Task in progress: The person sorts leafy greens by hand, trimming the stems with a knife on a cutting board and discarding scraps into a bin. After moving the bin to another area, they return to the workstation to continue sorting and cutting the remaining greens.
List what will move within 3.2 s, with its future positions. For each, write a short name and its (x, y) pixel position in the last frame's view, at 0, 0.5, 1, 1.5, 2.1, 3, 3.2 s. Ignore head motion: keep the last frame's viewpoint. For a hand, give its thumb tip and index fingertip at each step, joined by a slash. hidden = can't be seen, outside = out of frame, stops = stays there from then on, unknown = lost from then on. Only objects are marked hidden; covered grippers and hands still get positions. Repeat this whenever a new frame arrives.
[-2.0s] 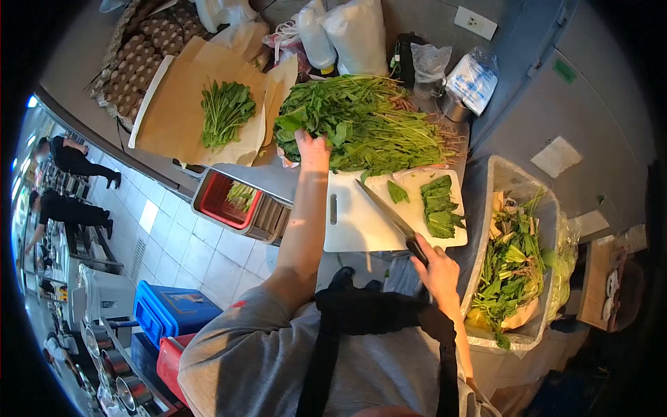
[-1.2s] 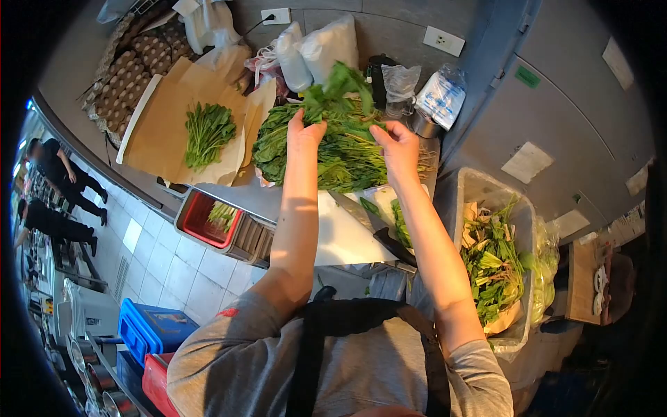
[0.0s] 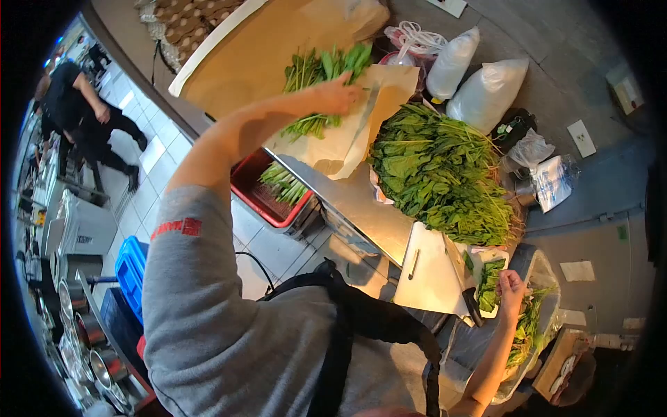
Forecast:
black-handled kitchen knife: (463, 285) (463, 285) (461, 277) (458, 321) (481, 321) (468, 284) (470, 291)
small bunch of trimmed greens: (339, 67) (341, 90) hidden hidden hidden hidden hidden
left hand: (337, 107)/(339, 111) (308, 149)/(349, 129) (467, 251)/(499, 240) (486, 291)/(496, 275) (531, 264)/(538, 251) (499, 219)/(496, 207) (502, 223)/(504, 208)
right hand: (504, 271)/(500, 276) (505, 294)/(505, 299) (472, 315)/(480, 299) (460, 354)/(472, 345) (469, 360)/(482, 349) (471, 308)/(478, 294) (503, 270)/(517, 256)

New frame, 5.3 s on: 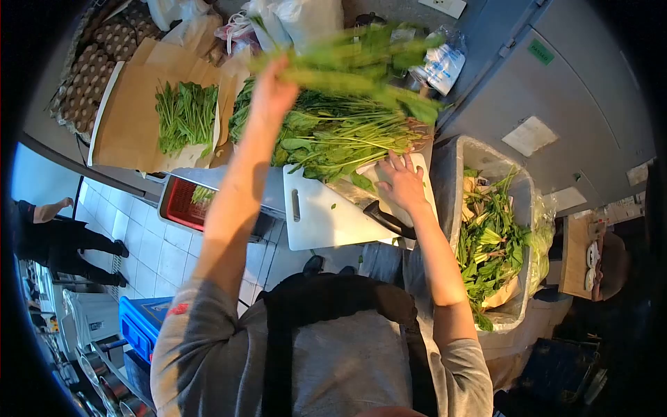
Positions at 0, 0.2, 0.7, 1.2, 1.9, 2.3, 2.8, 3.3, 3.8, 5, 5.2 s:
black-handled kitchen knife: (370, 206) (370, 206) (370, 206) (370, 206) (370, 206) (370, 206) (370, 206) (370, 206) (370, 206) (411, 266) (418, 253)
loose bunch of long-stemmed greens: (349, 68) (341, 131) (326, 138) (326, 146) stops
slim bunch of leafy greens: hidden hidden hidden (304, 87) (344, 44) (228, 76) (184, 70) (238, 44) (255, 48) (349, 173) (347, 179)
single leafy stalk with root: hidden hidden hidden hidden hidden hidden (319, 81) (409, 20) (433, 36) hidden hidden
left hand: (283, 65)/(283, 57) (280, 133)/(280, 125) (271, 137)/(273, 128) (289, 95)/(290, 69) outside (272, 4)/outside (182, 36)/(171, 34) outside outside (388, 187)/(390, 179) (388, 196)/(384, 188)
right hand: (384, 185)/(383, 163) (397, 187)/(399, 177) (370, 147)/(362, 138) (320, 95)/(316, 86) outside (354, 54)/(351, 49) (338, 87)/(334, 81) outside (476, 10)/(471, 12) (412, 322)/(423, 308) (415, 302)/(432, 281)

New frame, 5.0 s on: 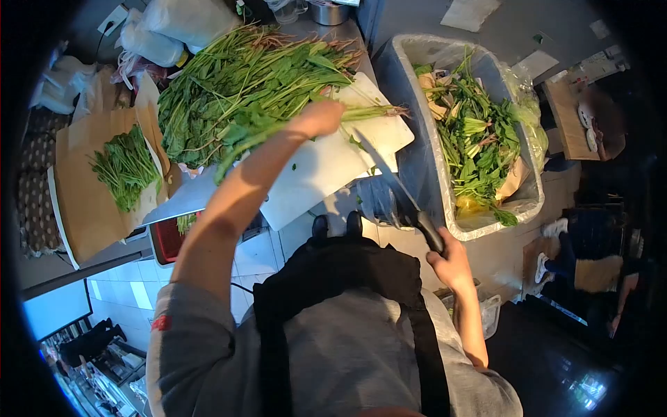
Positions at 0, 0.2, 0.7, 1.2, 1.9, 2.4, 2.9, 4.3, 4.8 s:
black-handled kitchen knife: (401, 191) (401, 174) (371, 145) (360, 162) (409, 96) (329, 178) (326, 174) (318, 159) (299, 158)
slim bunch of leafy greens: (292, 127) (293, 134) (268, 128) (163, 119) (296, 154) (290, 159) (261, 155) (109, 146) (125, 160)
left hand: (338, 121)/(338, 111) (343, 129)/(336, 123) (325, 117)/(321, 109) (163, 4)/(160, 18) (232, 171)/(232, 168) (234, 172)/(234, 173) (213, 168)/(219, 166) (93, 183)/(95, 174) (117, 182)/(128, 169)
right hand: (428, 250)/(433, 230) (420, 229)/(429, 199) (390, 193)/(391, 160) (384, 190)/(379, 165) (455, 129)/(445, 92) (375, 227)/(362, 195) (352, 201)/(337, 171) (359, 199)/(349, 169) (338, 205)/(331, 172)

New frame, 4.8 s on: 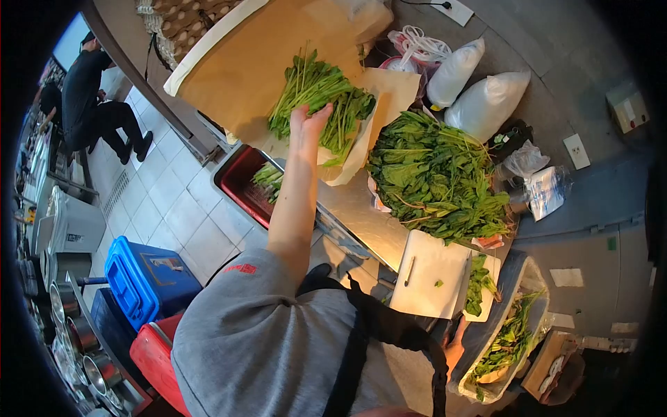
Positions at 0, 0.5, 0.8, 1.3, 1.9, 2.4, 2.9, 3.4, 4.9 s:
black-handled kitchen knife: (462, 295) (471, 299) (500, 327) (478, 346) (476, 359) (498, 330) (503, 302) (505, 302) (508, 314)
cut leaf tips and root scraps: (479, 283) (479, 283) (479, 283) (486, 299) (545, 325) hidden hidden hidden hidden
left hand: (306, 104)/(321, 108) (297, 51)/(293, 55) (444, 129)/(442, 118) (472, 304)/(505, 290) (537, 341)/(552, 323) (490, 251)/(499, 244) (473, 224)/(492, 212) (487, 208)/(500, 209) (480, 224)/(490, 218)
right hand: (450, 334)/(467, 318) (459, 346)/(474, 332) (473, 353)/(487, 348) (448, 369)/(463, 363) (455, 366)/(469, 354) (465, 351)/(483, 341) (457, 316)/(482, 303) (457, 316)/(483, 304) (478, 338)/(489, 328)

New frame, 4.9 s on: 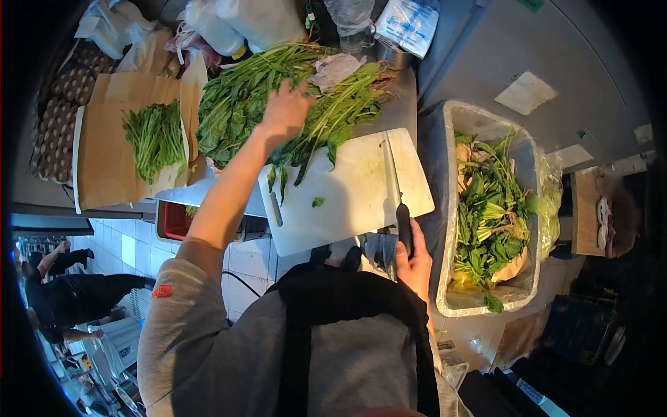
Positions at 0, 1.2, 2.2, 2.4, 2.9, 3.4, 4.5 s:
black-handled kitchen knife: (397, 193) (388, 175) (376, 209) (376, 209) (376, 209) (376, 209) (382, 190)
thick bunch of leafy greens: hidden (322, 87) (280, 33) (249, 0) (253, 31) (296, 71) (324, 175)
crumpled printed paper wrapper: (336, 71) (348, 62) (328, 63) stops
left hand: (299, 115)/(315, 98) (365, 66)/(362, 53) outside outside outside (312, 88)/(327, 57) (356, 191)/(360, 156)
right hand: (400, 244)/(414, 220) (371, 226)/(388, 199) (354, 138)/(339, 112) (355, 133)/(336, 110) (283, 13)/(296, 3) (355, 132)/(368, 116) (384, 235)/(394, 207)

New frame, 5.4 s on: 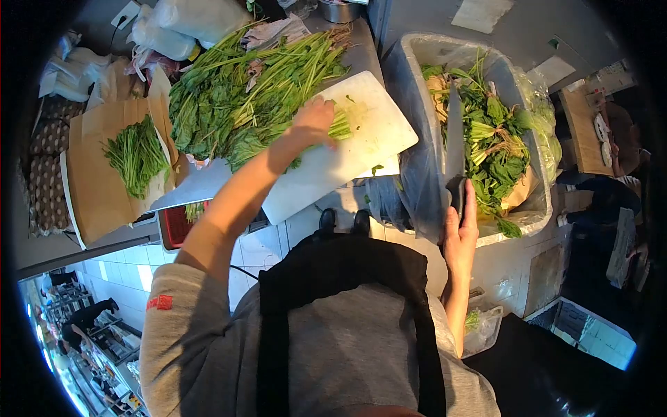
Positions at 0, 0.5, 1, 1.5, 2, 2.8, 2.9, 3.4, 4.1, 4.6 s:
black-handled kitchen knife: (455, 156) (420, 157) (440, 167) (355, 151) (348, 130) (315, 138) stops
thick bunch of leafy greens: (287, 138) (234, 108) (321, 125) (316, 131) (257, 105) (265, 85) (265, 84) (311, 82) (280, 59) (251, 74)
left hand: (336, 144)/(330, 110) (240, 25)/(241, 23) (274, 124)/(277, 123) (272, 131)/(273, 130) (210, 117)/(215, 110) (244, 69)/(247, 68) (248, 65)/(251, 66) (279, 58)/(277, 56) (250, 69)/(257, 58) (216, 72)/(227, 56)
right hand: (453, 206)/(471, 181) (426, 200)/(439, 169) (436, 204)/(453, 174) (381, 199)/(380, 163) (356, 168)/(366, 136) (292, 87)/(288, 77) (290, 85)/(287, 78) (340, 16)/(340, 19) (332, 68)/(339, 63) (273, 72)/(280, 64)

